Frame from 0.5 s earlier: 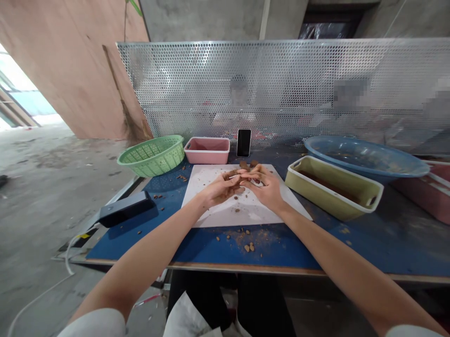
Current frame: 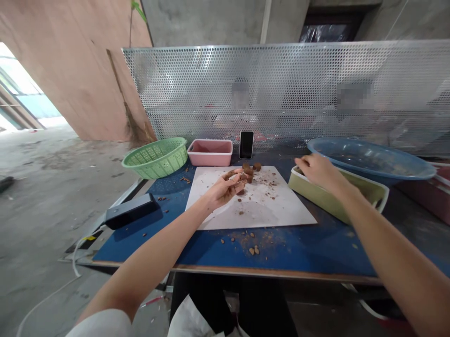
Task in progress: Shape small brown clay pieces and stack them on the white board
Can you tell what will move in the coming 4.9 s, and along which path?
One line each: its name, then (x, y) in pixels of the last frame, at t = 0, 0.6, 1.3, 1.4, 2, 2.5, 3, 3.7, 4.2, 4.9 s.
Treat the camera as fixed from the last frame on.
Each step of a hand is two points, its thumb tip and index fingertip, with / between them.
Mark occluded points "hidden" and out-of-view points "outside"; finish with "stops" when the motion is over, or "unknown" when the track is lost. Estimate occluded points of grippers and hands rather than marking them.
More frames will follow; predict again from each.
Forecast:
left hand: (241, 177)/(240, 172) (242, 180)/(241, 173) (242, 180)/(240, 174) (242, 181)/(241, 174) (243, 181)/(241, 175) (249, 187)/(250, 178) (247, 186)/(247, 175) (234, 159)/(236, 161) (227, 170)/(228, 167) (227, 174)/(229, 170)
right hand: (294, 160)/(296, 170) (310, 171)/(313, 176) (250, 189)/(240, 176) (250, 189)/(240, 177) (254, 191)/(243, 179) (253, 187)/(249, 183) (252, 193)/(245, 180) (251, 184)/(248, 181) (245, 189)/(239, 187) (244, 190)/(242, 188)

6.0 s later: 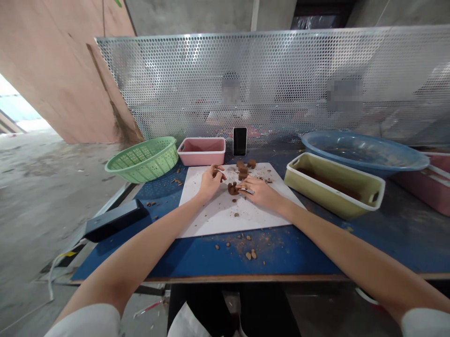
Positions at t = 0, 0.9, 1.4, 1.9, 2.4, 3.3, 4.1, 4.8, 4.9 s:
left hand: (220, 174)/(223, 171) (224, 188)/(239, 191) (225, 188)/(239, 191) (225, 187)/(239, 190) (226, 187)/(239, 191) (223, 183)/(235, 179) (233, 188)/(238, 178) stops
right hand: (239, 192)/(235, 191) (239, 196)/(243, 201) (239, 195)/(244, 201) (240, 195)/(242, 200) (241, 192)/(244, 198) (241, 194)/(242, 199) (238, 197)/(239, 202) stops

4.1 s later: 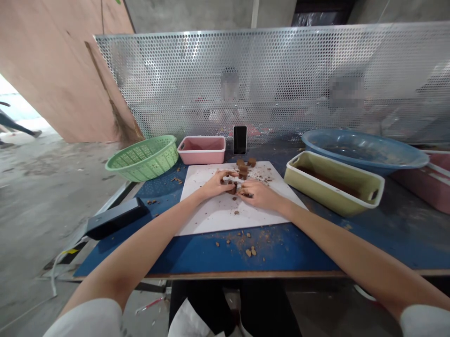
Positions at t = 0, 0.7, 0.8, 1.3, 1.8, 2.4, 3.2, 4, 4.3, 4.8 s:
left hand: (233, 186)/(238, 177) (236, 188)/(238, 175) (236, 187)/(238, 175) (236, 187)/(238, 176) (236, 187)/(238, 176) (236, 188)/(238, 176) (236, 188)/(238, 177) (227, 175)/(233, 173) stops
right hand: (238, 195)/(239, 200) (238, 194)/(238, 198) (238, 195)/(237, 198) (238, 195)/(235, 198) (237, 195)/(234, 197) (237, 195)/(234, 197) (239, 191)/(236, 194) (235, 194)/(238, 185) (232, 194)/(236, 183) (232, 192)/(234, 184)

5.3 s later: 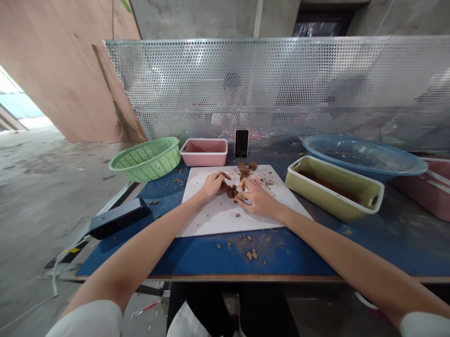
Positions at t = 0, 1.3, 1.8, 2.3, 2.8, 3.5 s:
left hand: (224, 179)/(230, 180) (225, 179)/(231, 181) (228, 203)/(240, 181) (230, 202)/(240, 184) (233, 202)/(240, 185) (236, 201)/(241, 180)

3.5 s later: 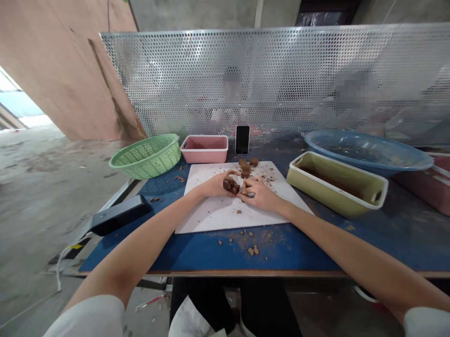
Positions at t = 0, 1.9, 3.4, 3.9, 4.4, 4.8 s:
small brown clay figure: (233, 187) (236, 177) (239, 181) (239, 181) (232, 186) (233, 186)
left hand: (237, 198)/(242, 176) (239, 185)/(240, 166) (237, 178)/(243, 168) (239, 179)/(243, 169) (236, 195)/(240, 177) (234, 193)/(240, 183)

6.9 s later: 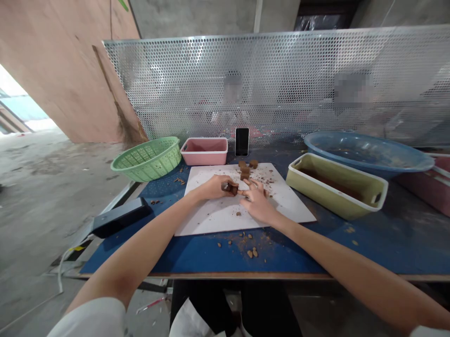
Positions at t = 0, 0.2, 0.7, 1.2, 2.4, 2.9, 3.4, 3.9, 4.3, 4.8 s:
left hand: (234, 196)/(236, 188) (234, 196)/(236, 187) (238, 188)/(238, 187) (238, 186)/(238, 185) (237, 197)/(238, 179) (236, 196)/(238, 178) (237, 197)/(239, 179) (234, 184)/(236, 180) (235, 190)/(237, 182) (236, 194)/(238, 185)
right hand: (241, 199)/(236, 195) (244, 195)/(241, 197) (240, 194)/(240, 199) (243, 190)/(239, 191) (246, 189)/(242, 190) (242, 193)/(242, 196) (243, 193)/(241, 195) (242, 196)/(241, 200) (238, 201)/(237, 202) (236, 198)/(235, 201)

